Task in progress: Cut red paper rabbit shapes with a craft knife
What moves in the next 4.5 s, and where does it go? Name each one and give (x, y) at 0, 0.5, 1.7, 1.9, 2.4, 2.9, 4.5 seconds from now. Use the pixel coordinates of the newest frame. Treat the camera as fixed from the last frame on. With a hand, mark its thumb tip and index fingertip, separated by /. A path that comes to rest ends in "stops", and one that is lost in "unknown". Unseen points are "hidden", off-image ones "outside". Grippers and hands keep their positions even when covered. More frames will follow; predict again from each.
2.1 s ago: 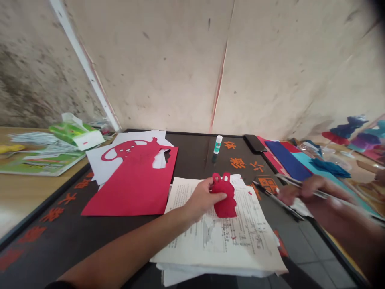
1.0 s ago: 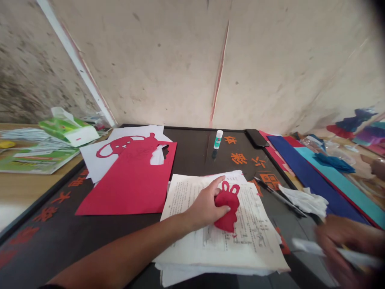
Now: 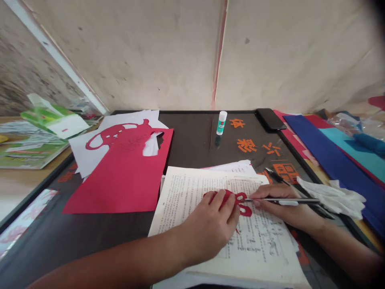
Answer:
small red paper rabbit cutout: (227, 200) (226, 201) (228, 200) (228, 200) (230, 199) (227, 215) (237, 227)
silver craft knife: (283, 201) (281, 204) (284, 207) (285, 206) (283, 203) (282, 202) (287, 214)
left hand: (227, 222)/(236, 206) (228, 222)/(236, 207) (228, 222)/(238, 206) (228, 222)/(237, 205) (239, 223)/(237, 207) (223, 207)/(233, 194) (251, 215)/(246, 212)
right hand: (253, 203)/(249, 201) (252, 206)/(247, 204) (257, 209)/(251, 210) (258, 208)/(254, 209) (253, 203)/(249, 199) (254, 194)/(246, 191) (254, 207)/(249, 205)

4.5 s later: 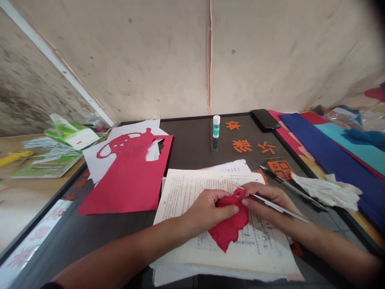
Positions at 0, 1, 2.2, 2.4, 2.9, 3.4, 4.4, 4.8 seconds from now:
small red paper rabbit cutout: (230, 220) (221, 198) (218, 189) (218, 189) (225, 190) (226, 190) (216, 202) (216, 199)
silver craft knife: (274, 206) (288, 186) (273, 201) (285, 201) (273, 197) (276, 193) (285, 178) (282, 182)
left hand: (242, 208)/(240, 206) (221, 199)/(225, 180) (229, 211)/(232, 199) (227, 211)/(231, 202) (225, 210)/(234, 197) (225, 212)/(233, 199) unknown
right hand: (244, 200)/(241, 199) (260, 175)/(256, 176) (250, 200)/(241, 198) (256, 196)/(251, 197) (247, 196)/(241, 192) (252, 190)/(247, 186) (267, 169)/(260, 169) (257, 177)/(252, 174)

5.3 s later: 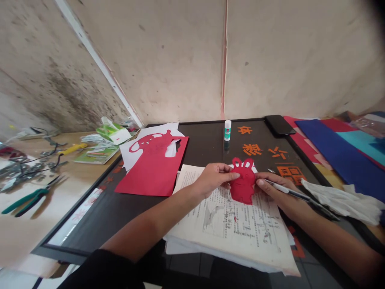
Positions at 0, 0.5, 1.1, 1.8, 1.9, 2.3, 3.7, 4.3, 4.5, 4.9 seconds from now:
small red paper rabbit cutout: (242, 182) (244, 181) (249, 174) (248, 175) (247, 179) (253, 172) (247, 192) (249, 195) (249, 198) (249, 198)
silver craft knife: (282, 189) (281, 189) (290, 185) (290, 186) (289, 188) (296, 187) (292, 178) (286, 178) (283, 179) (283, 179)
left hand: (241, 175)/(235, 176) (242, 175)/(238, 178) (245, 176)/(243, 182) (242, 177)/(239, 185) (241, 178)/(238, 186) (232, 164)/(233, 172) (249, 226)/(244, 191) (245, 226)/(245, 196) stops
right hand: (256, 179)/(252, 177) (253, 180)/(252, 185) (259, 174)/(258, 178) (258, 175)/(257, 179) (256, 177)/(255, 182) (263, 172)/(264, 180) (270, 171)/(265, 166) (258, 177)/(257, 175) (258, 177)/(257, 177) (258, 181)/(258, 182)

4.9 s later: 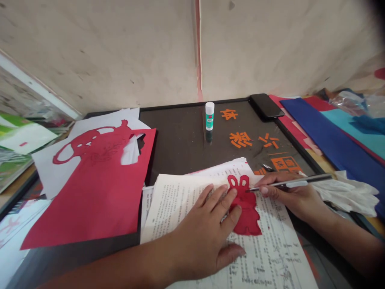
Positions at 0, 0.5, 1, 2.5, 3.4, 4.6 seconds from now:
small red paper rabbit cutout: (245, 209) (247, 209) (248, 210) (248, 210) (250, 210) (256, 209)
silver craft knife: (291, 183) (289, 185) (290, 186) (289, 187) (298, 204) (300, 205)
left hand: (243, 255)/(240, 210) (243, 253)/(242, 210) (241, 252)/(246, 208) (242, 250)/(246, 207) (248, 254)/(249, 211) (251, 262)/(247, 208)
right hand: (257, 188)/(256, 187) (256, 190)/(255, 190) (257, 192)/(255, 193) (257, 193)/(256, 193) (258, 199)/(257, 202) (262, 199)/(263, 202)

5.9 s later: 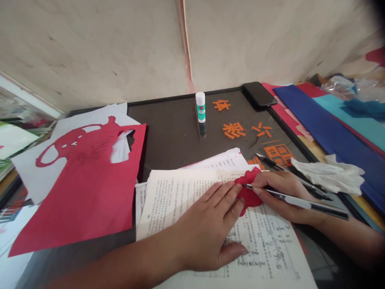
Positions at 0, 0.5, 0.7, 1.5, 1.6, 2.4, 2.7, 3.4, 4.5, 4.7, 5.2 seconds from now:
small red paper rabbit cutout: (248, 191) (248, 191) (248, 192) (260, 209) (260, 207) (235, 180) stops
silver craft knife: (295, 201) (294, 198) (292, 193) (280, 190) (291, 190) (286, 192) (284, 193) (284, 196) stops
left hand: (250, 254)/(245, 203) (249, 255)/(245, 205) (251, 270)/(249, 217) (250, 267)/(253, 239) (249, 266)/(254, 233) (242, 239)/(236, 201) (242, 239)/(235, 199) stops
right hand: (256, 191)/(260, 196) (255, 189)/(259, 196) (252, 187)/(256, 193) (247, 181)/(244, 176) (252, 183)/(250, 180) (247, 186)/(247, 192) (245, 187)/(245, 192) (245, 188)/(244, 194) stops

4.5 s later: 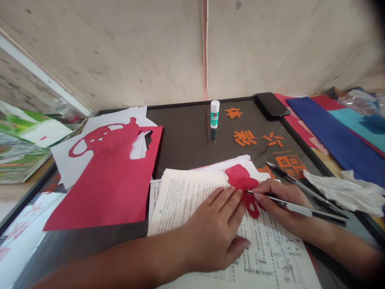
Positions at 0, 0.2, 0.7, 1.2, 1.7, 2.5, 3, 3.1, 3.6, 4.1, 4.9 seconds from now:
small red paper rabbit cutout: (244, 184) (243, 184) (244, 185) (247, 187) (247, 194) (249, 222) (248, 216) (248, 217) (247, 216) (245, 214) (242, 212)
silver craft knife: (296, 208) (295, 208) (294, 207) (301, 188) (308, 180) (299, 192) (288, 192) (289, 192) (287, 196) (291, 188) (288, 195)
left hand: (248, 243)/(244, 206) (248, 243)/(244, 205) (247, 243)/(244, 205) (246, 234)/(244, 204) (245, 193)/(260, 185) (235, 221)/(240, 203) (244, 239)/(243, 214) (244, 239)/(243, 214) (243, 238)/(243, 213) (241, 240)/(239, 215) (246, 256)/(241, 214)
right hand: (254, 195)/(254, 202) (253, 196)/(253, 203) (252, 194)/(253, 203) (262, 178)/(262, 182) (289, 161)/(277, 164) (263, 192)/(258, 187) (253, 199)/(252, 199) (253, 198)/(252, 199) (252, 197)/(252, 201) (256, 196)/(254, 195) (255, 205)/(255, 208)

